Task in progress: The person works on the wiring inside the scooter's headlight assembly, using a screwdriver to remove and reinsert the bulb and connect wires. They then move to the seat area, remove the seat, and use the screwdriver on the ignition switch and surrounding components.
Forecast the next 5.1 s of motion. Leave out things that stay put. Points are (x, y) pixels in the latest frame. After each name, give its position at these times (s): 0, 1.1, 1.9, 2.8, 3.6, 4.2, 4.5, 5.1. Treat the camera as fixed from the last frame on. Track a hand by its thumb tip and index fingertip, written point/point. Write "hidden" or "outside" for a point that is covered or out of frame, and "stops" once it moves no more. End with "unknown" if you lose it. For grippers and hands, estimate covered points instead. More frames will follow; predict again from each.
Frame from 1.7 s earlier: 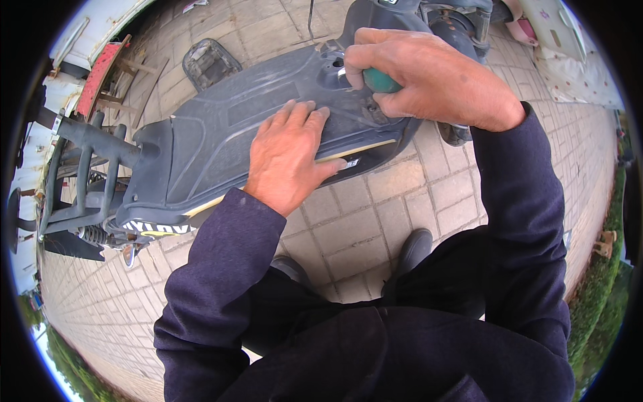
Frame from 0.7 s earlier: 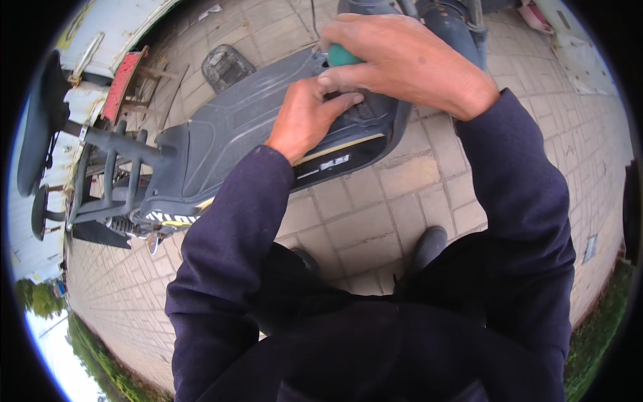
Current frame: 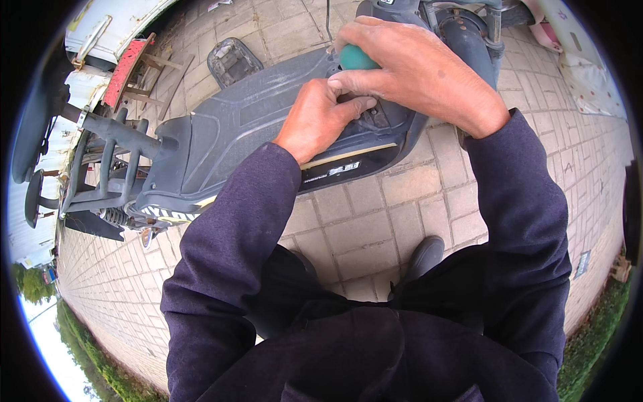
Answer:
green-handled screwdriver: (356, 60) (363, 75) (370, 70) (361, 65) (368, 63) (364, 61) (363, 54) (377, 50)
left hand: (367, 104)/(375, 95) (344, 104)/(351, 98) (382, 99)/(381, 79) (386, 87)/(363, 50) (382, 87)/(370, 48) (383, 84)/(364, 44) (382, 84)/(357, 52) (381, 87)/(371, 56)
right hand: (336, 86)/(346, 44) (356, 75)/(361, 60) (366, 84)/(340, 50) (365, 76)/(375, 51) (388, 71)/(377, 54) (383, 68)/(383, 50) (372, 65)/(393, 51) (382, 63)/(388, 46)

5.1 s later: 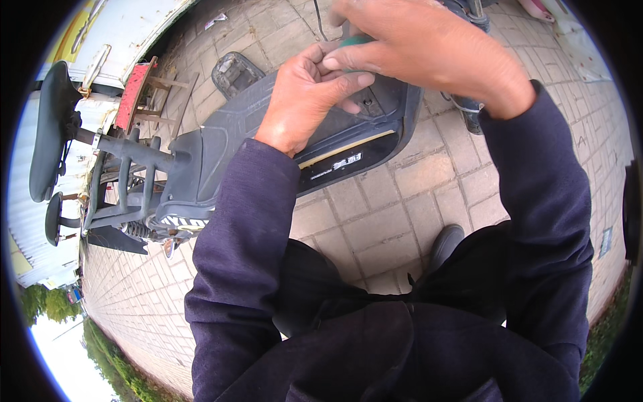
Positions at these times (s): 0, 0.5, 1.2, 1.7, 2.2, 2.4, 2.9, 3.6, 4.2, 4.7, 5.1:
green-handled screwdriver: (356, 43) (354, 55) (352, 60) (345, 47) (351, 56) (349, 48) (349, 56) (360, 54) (358, 58) (366, 51) (388, 61)
left hand: (367, 77)/(355, 50) (367, 78)/(359, 46) (375, 82)/(364, 53) (370, 70)/(349, 49) (371, 76)/(357, 46) (369, 71)/(347, 47) (372, 73)/(354, 48) (378, 76)/(366, 51) (377, 86)/(381, 85) (382, 87)/(382, 82) (387, 88)/(386, 81)
right hand: (359, 54)/(365, 37) (367, 64)/(357, 45) (369, 67)/(353, 44) (350, 48)/(365, 32) (352, 58)/(354, 43) (349, 46)/(369, 34) (357, 60)/(350, 43) (370, 51)/(359, 37) (353, 77)/(354, 52) (364, 71)/(364, 48) (384, 49)/(372, 36)

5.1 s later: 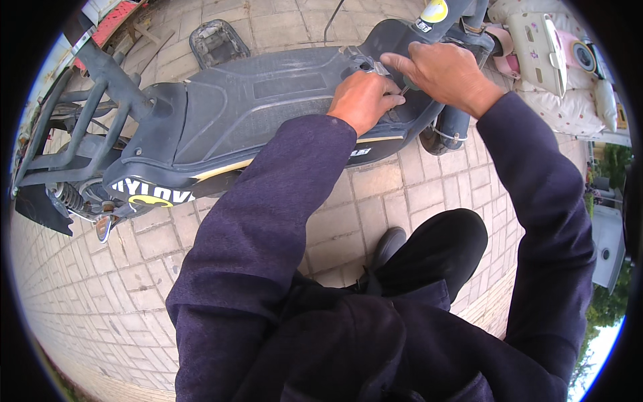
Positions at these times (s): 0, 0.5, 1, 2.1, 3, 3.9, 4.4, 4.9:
green-handled screwdriver: (410, 82) (409, 80) (407, 76) (404, 70) (413, 71) (457, 80) (413, 70) (412, 70)
left hand: (400, 102)/(397, 97) (398, 102)/(394, 97) (396, 102)/(392, 97) (392, 103)/(387, 97) (381, 108)/(378, 101) (377, 91)/(376, 90) (392, 102)/(395, 94) (393, 99)/(392, 96)
right hand: (412, 73)/(405, 59) (408, 73)/(401, 59) (405, 78)/(401, 62) (397, 73)/(400, 56) (419, 80)/(403, 55) (446, 82)/(455, 62) (404, 77)/(415, 54) (403, 78)/(413, 53)

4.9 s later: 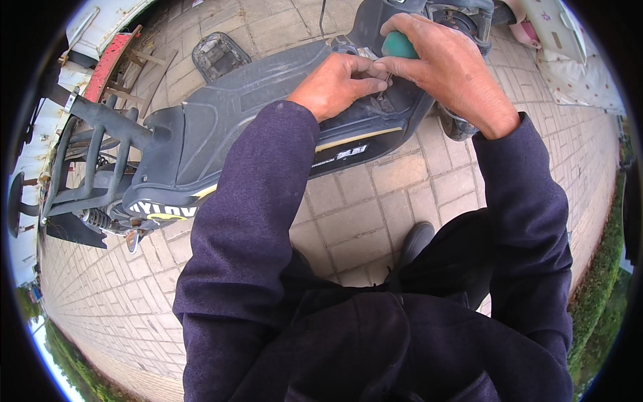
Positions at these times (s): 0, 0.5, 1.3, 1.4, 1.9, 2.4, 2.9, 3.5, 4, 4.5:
green-handled screwdriver: (398, 49) (396, 51) (389, 71) (384, 53) (380, 52) (382, 48) (380, 43) (383, 74) (376, 44) (382, 44)
left hand: (386, 86)/(387, 82) (384, 88)/(386, 82) (385, 89)/(384, 84) (384, 91)/(382, 85) (381, 91)/(378, 85) (383, 90)/(381, 82) (385, 89)/(378, 83) (377, 99)/(375, 89) (377, 96)/(371, 85) (379, 95)/(372, 82)
right hand: (384, 61)/(391, 30) (381, 64)/(386, 32) (383, 52)/(390, 35) (378, 60)/(378, 38) (371, 60)/(368, 38) (383, 53)/(368, 29) (374, 52)/(399, 39) (371, 64)/(362, 42) (374, 59)/(373, 40) (384, 53)/(370, 37)

